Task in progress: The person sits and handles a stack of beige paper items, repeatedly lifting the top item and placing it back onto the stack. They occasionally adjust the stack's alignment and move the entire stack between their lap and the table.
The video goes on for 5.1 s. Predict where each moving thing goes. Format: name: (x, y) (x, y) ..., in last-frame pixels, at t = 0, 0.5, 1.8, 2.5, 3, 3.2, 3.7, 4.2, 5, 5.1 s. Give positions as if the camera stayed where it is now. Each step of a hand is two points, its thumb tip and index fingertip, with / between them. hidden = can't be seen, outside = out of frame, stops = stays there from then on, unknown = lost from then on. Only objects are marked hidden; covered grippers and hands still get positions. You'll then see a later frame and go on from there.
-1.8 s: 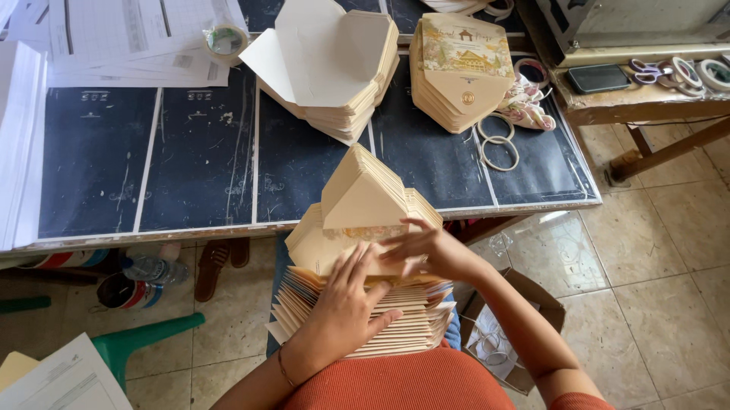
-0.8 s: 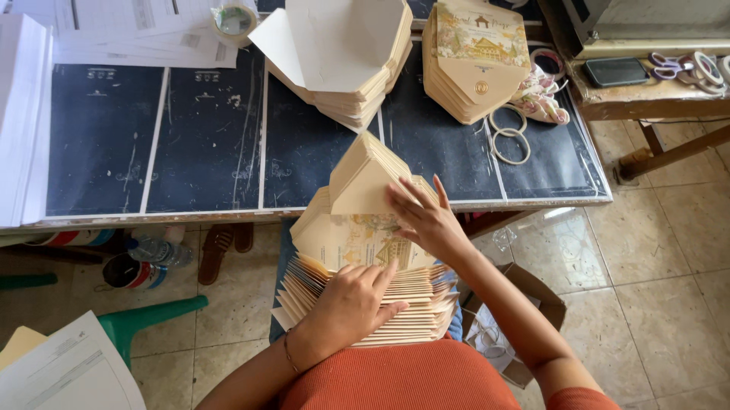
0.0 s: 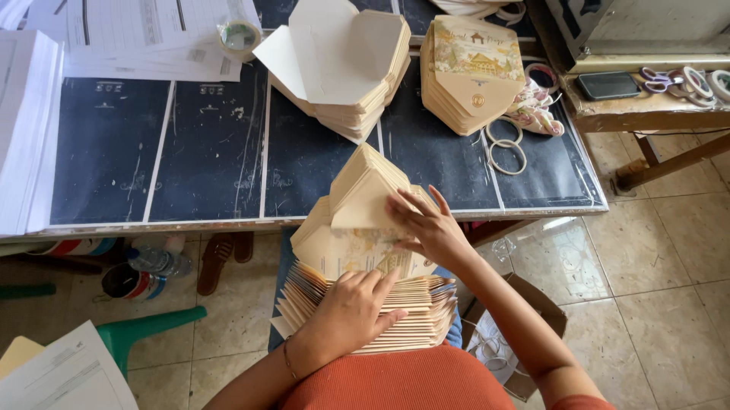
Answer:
left hand: (407, 311)/(399, 270) (408, 312)/(402, 274) (411, 316)/(393, 283) (405, 298)/(393, 276) (407, 302)/(389, 276) (406, 305)/(402, 267) (402, 306)/(389, 282) (405, 307)/(394, 287) (406, 311)/(392, 284) (411, 310)/(390, 282)
right hand: (393, 246)/(386, 206) (397, 249)/(402, 256) (406, 248)/(392, 237) (398, 238)/(388, 229) (396, 254)/(392, 250) (396, 238)/(391, 203) (395, 243)/(388, 210) (399, 245)/(386, 235) (393, 240)/(388, 229) (394, 266)/(389, 254)

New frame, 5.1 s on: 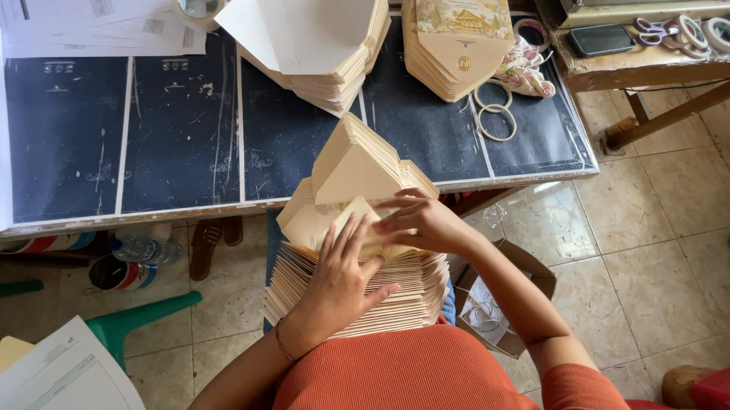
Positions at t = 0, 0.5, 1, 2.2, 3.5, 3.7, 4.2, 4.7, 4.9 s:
left hand: (402, 289)/(380, 261) (401, 288)/(375, 260) (397, 288)/(388, 240) (402, 292)/(379, 261) (405, 294)/(387, 259) (404, 291)/(388, 228) (390, 268)/(383, 255) (388, 276)/(403, 248) (394, 276)/(394, 239)
right hand: (383, 245)/(378, 233) (378, 218)/(368, 181) (383, 214)/(403, 215) (385, 223)/(371, 207) (390, 247)/(379, 235) (382, 214)/(370, 180) (383, 210)/(376, 201) (392, 214)/(380, 188) (390, 213)/(387, 206)

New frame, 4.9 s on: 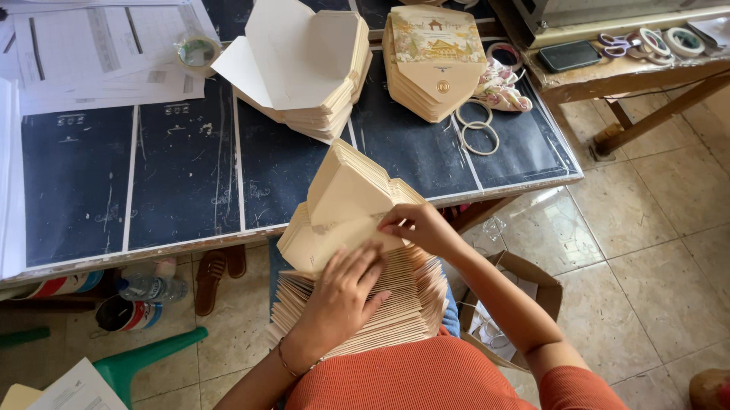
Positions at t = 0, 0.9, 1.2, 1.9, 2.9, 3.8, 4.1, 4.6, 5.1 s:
left hand: (390, 293)/(387, 257) (397, 299)/(396, 254) (399, 302)/(377, 281) (398, 302)/(377, 271) (402, 307)/(393, 256) (402, 307)/(383, 260) (398, 302)/(376, 254) (400, 305)/(378, 264) (402, 305)/(380, 261)
right hand: (382, 233)/(379, 227) (384, 239)/(373, 220) (384, 262)/(375, 256) (373, 239)/(365, 240) (379, 238)/(373, 222) (377, 222)/(393, 225) (362, 230)/(372, 222) (368, 217)/(366, 207) (382, 211)/(382, 202)

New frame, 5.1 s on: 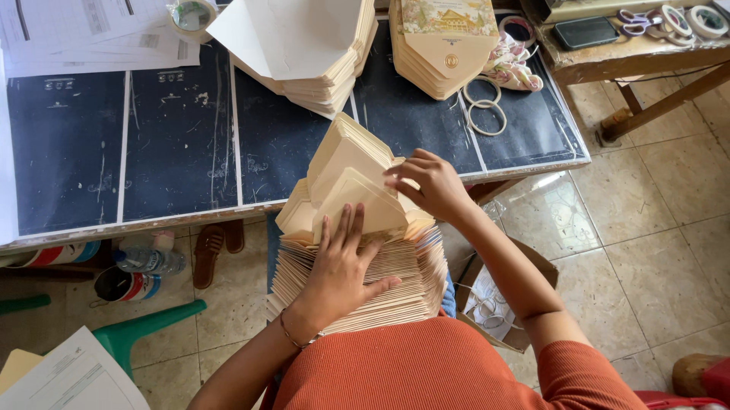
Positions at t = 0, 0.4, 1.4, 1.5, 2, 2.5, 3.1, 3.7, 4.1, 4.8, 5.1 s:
left hand: (402, 282)/(381, 239) (399, 287)/(390, 233) (388, 275)/(373, 241) (390, 271)/(370, 241) (392, 276)/(379, 235) (393, 273)/(394, 224) (393, 273)/(385, 234) (399, 274)/(377, 245) stops
right hand: (385, 186)/(385, 178) (380, 183)/(377, 148) (375, 213)/(365, 180) (376, 227)/(368, 197) (385, 224)/(373, 210) (381, 203)/(377, 188) (377, 212)/(368, 181) (380, 229)/(375, 222) (378, 224)/(371, 211) (374, 200)/(361, 172) (378, 207)/(377, 201)

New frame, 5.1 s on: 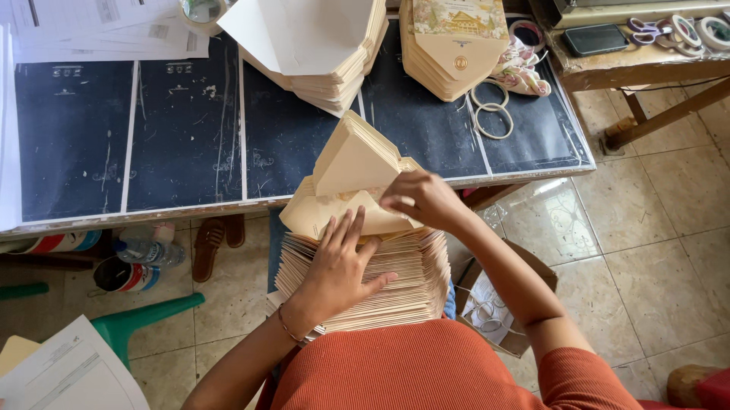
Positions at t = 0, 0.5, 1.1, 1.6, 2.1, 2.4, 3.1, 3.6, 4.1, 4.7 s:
left hand: (398, 278)/(378, 243) (395, 279)/(386, 228) (397, 278)/(372, 231) (396, 282)/(375, 230) (399, 284)/(378, 236) (402, 279)/(378, 241) (401, 282)/(395, 222) (403, 286)/(388, 244) (401, 278)/(397, 232) (399, 282)/(381, 240)
right hand: (382, 207)/(382, 202) (370, 202)/(363, 175) (381, 205)/(383, 204) (375, 173)/(382, 174) (375, 204)/(363, 172) (382, 233)/(372, 209) (379, 184)/(389, 161) (371, 193)/(367, 176) (382, 203)/(371, 167) (382, 189)/(374, 152)

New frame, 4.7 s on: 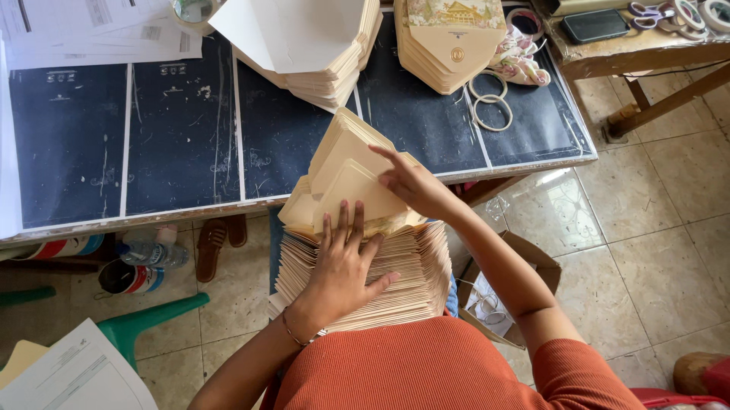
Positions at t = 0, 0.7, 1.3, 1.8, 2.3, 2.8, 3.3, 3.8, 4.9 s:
left hand: (399, 278)/(380, 236) (400, 275)/(380, 234) (401, 276)/(379, 233) (396, 279)/(383, 229) (394, 274)/(383, 221) (404, 278)/(396, 217) (403, 282)/(377, 235) (406, 281)/(378, 239) (401, 281)/(377, 231)
right hand: (381, 185)/(371, 147) (370, 189)/(365, 171) (379, 190)/(379, 187) (375, 163)/(380, 164) (376, 193)/(364, 155) (380, 195)/(368, 165) (376, 202)/(366, 189) (375, 223)/(364, 212) (371, 175)/(395, 182)

